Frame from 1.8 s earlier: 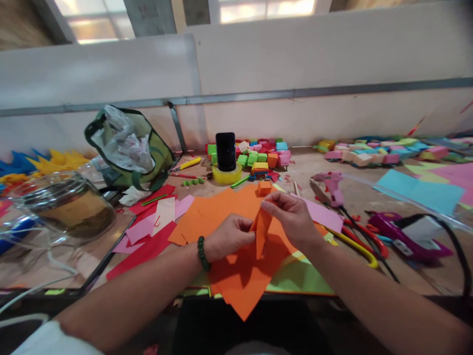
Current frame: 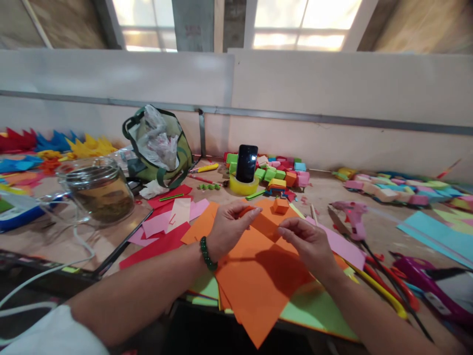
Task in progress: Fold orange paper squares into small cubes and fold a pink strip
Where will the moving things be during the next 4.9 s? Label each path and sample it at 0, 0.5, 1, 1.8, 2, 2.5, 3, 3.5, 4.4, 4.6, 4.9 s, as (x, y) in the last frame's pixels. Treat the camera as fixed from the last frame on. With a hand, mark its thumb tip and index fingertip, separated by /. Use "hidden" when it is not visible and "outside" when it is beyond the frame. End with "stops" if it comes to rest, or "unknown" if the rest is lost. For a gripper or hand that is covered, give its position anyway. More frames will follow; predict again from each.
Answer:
small folded orange paper: (262, 224) (270, 225) (257, 235) (260, 238) (260, 240) (257, 242) (260, 242) (255, 244) (252, 234) stops
left hand: (261, 210)/(260, 217) (256, 219)/(249, 228) (241, 232)/(240, 237) (250, 241)/(252, 243) (247, 253)/(256, 246) (236, 261)/(253, 253) (235, 263)/(250, 256) (234, 264)/(248, 257) (247, 245)/(246, 245) stops
right hand: (278, 229)/(280, 231) (289, 219)/(290, 214) (273, 234)/(271, 230) (273, 236)/(274, 241) (268, 237)/(272, 239) (256, 246)/(270, 236) (283, 248)/(291, 239) (268, 253)/(257, 257) (251, 232)/(264, 245) (251, 235)/(264, 244) (252, 237)/(263, 243)

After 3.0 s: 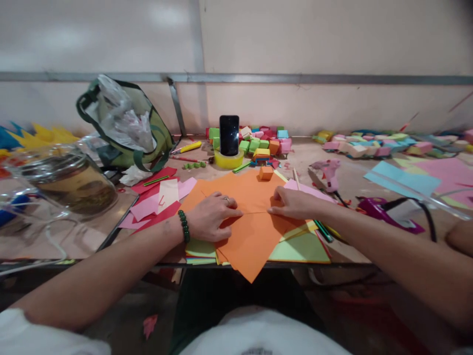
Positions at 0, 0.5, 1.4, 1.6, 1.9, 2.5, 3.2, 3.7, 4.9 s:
small folded orange paper: (250, 207) (245, 208) (242, 201) (241, 201) (241, 201) (245, 206) stops
left hand: (229, 227)/(242, 219) (228, 228)/(240, 221) (239, 211)/(238, 212) (237, 212)/(236, 212) (238, 210)/(235, 212) (236, 211)/(237, 209) (233, 213)/(227, 204) (233, 212)/(232, 205) (234, 213)/(233, 203)
right hand: (270, 209)/(277, 201) (257, 214)/(248, 220) (241, 200)/(254, 209) (242, 202)/(253, 208) (243, 204)/(253, 207) (255, 200)/(268, 207) (253, 200)/(269, 207) (261, 200)/(276, 207) (259, 199)/(261, 199)

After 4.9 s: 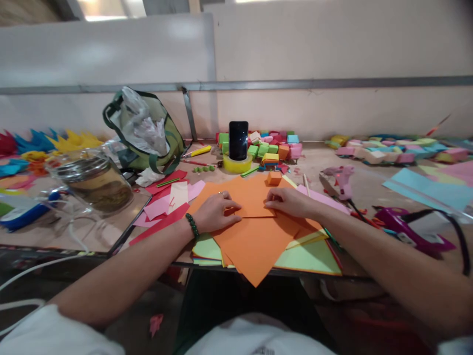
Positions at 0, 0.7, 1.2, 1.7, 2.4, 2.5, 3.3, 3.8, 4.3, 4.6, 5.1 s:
small folded orange paper: (253, 209) (252, 210) (252, 213) (252, 214) (254, 205) (255, 205) (252, 206) (253, 208) (252, 208) (254, 207) (243, 212)
left hand: (241, 217)/(241, 207) (238, 215)/(241, 218) (239, 219)/(242, 221) (246, 221)/(246, 221) (243, 214)/(245, 215) (243, 214)/(245, 215) (245, 214)/(251, 212) (231, 219)/(234, 224) (233, 224)/(232, 225) (229, 224)/(232, 227) (231, 208)/(236, 212)
right hand: (266, 204)/(269, 204) (269, 212)/(268, 216) (263, 213)/(261, 219) (261, 206)/(260, 203) (266, 197)/(261, 192) (266, 197)/(261, 191) (264, 218)/(256, 222) (278, 221)/(270, 225) (273, 222)/(258, 221) (283, 219)/(273, 222) (250, 212)/(247, 209)

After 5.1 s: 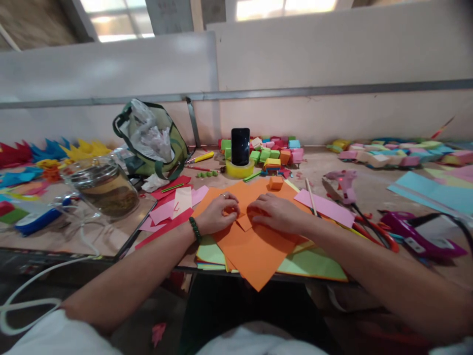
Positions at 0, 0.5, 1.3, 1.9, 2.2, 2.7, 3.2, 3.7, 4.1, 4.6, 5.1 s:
small folded orange paper: (245, 217) (245, 225) (248, 212) (249, 214) (250, 213) (248, 190) (248, 193) (247, 189) (250, 193) (242, 185) (244, 188)
left hand: (234, 213)/(239, 217) (229, 213)/(243, 217) (240, 214)/(244, 206) (228, 225)/(235, 230) (238, 221)/(231, 227) (249, 197)/(249, 196) (248, 196)/(253, 193) (247, 197)/(251, 192) (246, 197)/(249, 195) (243, 187)/(244, 183) (244, 189)/(247, 184)
right hand: (252, 217)/(249, 213) (261, 213)/(257, 218) (259, 215)/(255, 207) (274, 226)/(263, 228) (276, 215)/(272, 215) (257, 190)/(254, 187) (254, 186)/(259, 170) (250, 200)/(252, 172) (258, 189)/(255, 178) (264, 187)/(256, 168) (265, 191)/(255, 185)

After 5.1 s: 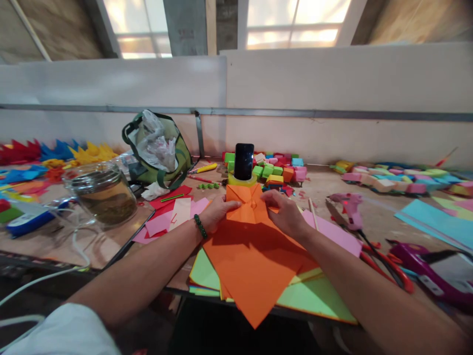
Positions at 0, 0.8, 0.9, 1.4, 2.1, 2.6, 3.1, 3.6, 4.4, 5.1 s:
small folded orange paper: (245, 204) (245, 204) (245, 204) (252, 199) (253, 201) (250, 193) (251, 195) (251, 198) (253, 201) (255, 201)
left hand: (245, 206)/(248, 200) (246, 204)/(247, 199) (246, 204)/(247, 198) (238, 199)/(238, 181) (248, 216)/(253, 196) (248, 205)/(248, 201) (247, 198)/(240, 193) (248, 200)/(245, 195) (245, 202)/(245, 200) (246, 202)/(246, 201)
right hand: (266, 209)/(256, 202) (262, 212)/(250, 206) (261, 216)/(249, 206) (269, 205)/(261, 201) (274, 213)/(257, 200) (261, 206)/(257, 200) (259, 203)/(264, 200) (259, 201)/(259, 199) (260, 205)/(260, 201) (262, 206)/(265, 206)

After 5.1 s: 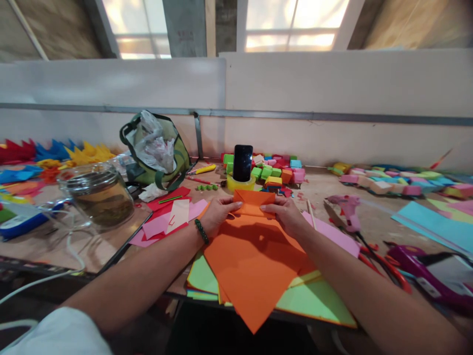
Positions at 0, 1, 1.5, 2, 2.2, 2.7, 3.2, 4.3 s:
left hand: (245, 204)/(244, 203) (238, 199)/(237, 209) (244, 207)/(239, 210) (239, 208)/(243, 207) (242, 206)/(242, 210) (240, 208)/(242, 208) (234, 206)/(243, 210) (245, 211)/(239, 213)
right hand: (261, 208)/(264, 208) (268, 216)/(256, 211) (267, 214)/(257, 211) (262, 210)/(257, 203) (259, 210)/(258, 205) (259, 211)/(255, 203) (270, 215)/(259, 209) (263, 215)/(259, 213)

